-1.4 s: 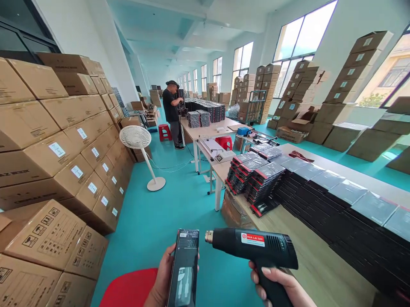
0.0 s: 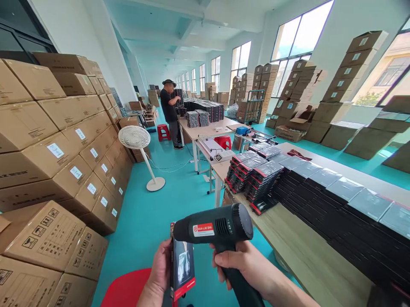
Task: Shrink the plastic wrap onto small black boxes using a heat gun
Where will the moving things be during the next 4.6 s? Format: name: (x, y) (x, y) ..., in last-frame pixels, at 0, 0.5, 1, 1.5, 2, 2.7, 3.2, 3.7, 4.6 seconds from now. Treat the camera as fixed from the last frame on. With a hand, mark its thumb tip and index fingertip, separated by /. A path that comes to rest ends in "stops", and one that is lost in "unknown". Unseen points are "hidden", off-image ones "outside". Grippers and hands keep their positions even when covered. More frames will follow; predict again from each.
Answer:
black heat gun: (217, 228) (229, 214) (225, 249) (237, 245) (220, 239) (217, 257) (215, 255) (230, 243) (237, 253)
small black plastic-wrapped box: (183, 262) (184, 257) (180, 257) (174, 249) (174, 258) (157, 248) (158, 247) stops
left hand: (178, 237)/(187, 240) (179, 235)/(190, 237) (175, 234)/(187, 234) (166, 233)/(177, 226) (168, 236)/(181, 231) (147, 235)/(159, 228) (145, 241)/(156, 233) (142, 244)/(150, 235) (151, 243)/(153, 234)
right hand: (222, 253)/(218, 246) (225, 248)/(223, 244) (241, 285)/(238, 279) (235, 280)/(235, 276) (234, 274)/(232, 265) (225, 291)/(226, 290) (216, 291)/(215, 293) (223, 274)/(222, 269) (244, 294)/(238, 290)

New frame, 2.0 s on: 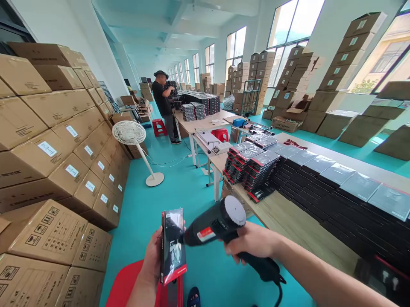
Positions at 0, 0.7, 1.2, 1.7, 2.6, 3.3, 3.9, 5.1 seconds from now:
black heat gun: (217, 224) (214, 241) (212, 239) (226, 227) (233, 235) (221, 213) (210, 215) (208, 207)
small black plastic-wrapped box: (174, 246) (156, 238) (158, 237) (161, 236) (160, 236) (176, 229) (169, 233) (173, 241)
left hand: (167, 226)/(179, 221) (146, 227)/(157, 219) (144, 233)/(154, 225) (142, 235)/(149, 227) (150, 234)/(152, 225) (173, 235)/(174, 227) (173, 238)/(174, 228) (166, 232)/(170, 227)
right hand: (230, 253)/(228, 246) (222, 269)/(223, 269) (214, 269)/(212, 271) (220, 255)/(219, 251) (239, 269)/(234, 267) (217, 242)/(216, 238) (213, 244)/(212, 237) (212, 234)/(210, 228)

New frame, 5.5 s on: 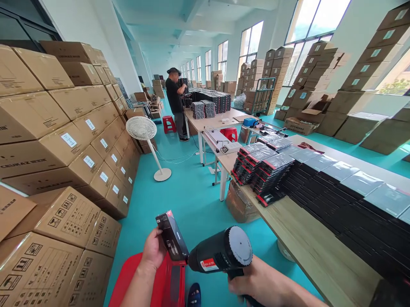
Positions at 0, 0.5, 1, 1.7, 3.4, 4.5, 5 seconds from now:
black heat gun: (221, 253) (237, 238) (251, 224) (237, 207) (239, 227) (218, 224) (222, 226)
small black plastic-wrapped box: (172, 237) (162, 240) (187, 233) (189, 235) (175, 233) stops
left hand: (165, 230)/(167, 226) (160, 229)/(170, 226) (184, 215)/(190, 210) (185, 220)/(194, 223) (172, 225)/(172, 218) (179, 237)/(180, 228) (177, 236)/(175, 228)

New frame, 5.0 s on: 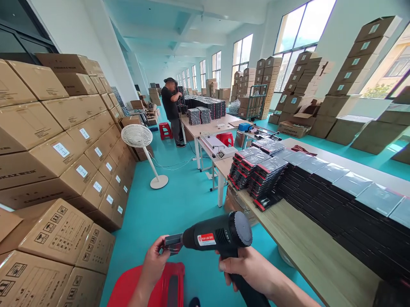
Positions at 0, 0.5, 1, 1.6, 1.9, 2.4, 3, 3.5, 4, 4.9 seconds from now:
black heat gun: (219, 235) (210, 250) (227, 266) (220, 269) (218, 270) (198, 256) (210, 255) (200, 270) (202, 229) (192, 228)
small black plastic-wrapped box: (172, 244) (176, 263) (171, 258) (167, 253) (166, 256) (170, 270) (177, 247) (179, 247) (174, 251) (173, 252)
left hand: (174, 247)/(172, 239) (170, 247)/(172, 243) (164, 247)/(166, 243) (161, 248)/(163, 242) (159, 248)/(161, 243) (170, 247)/(175, 243) (173, 240)/(178, 238) (180, 237)/(185, 235) (174, 244)/(180, 235) (174, 236)/(178, 230)
right hand: (225, 265)/(223, 256) (224, 290)/(222, 285) outside outside outside/(232, 306) (209, 298)/(210, 293) (202, 286)/(204, 287) (201, 298)/(204, 290) (198, 254)/(201, 248) (187, 247)/(190, 242)

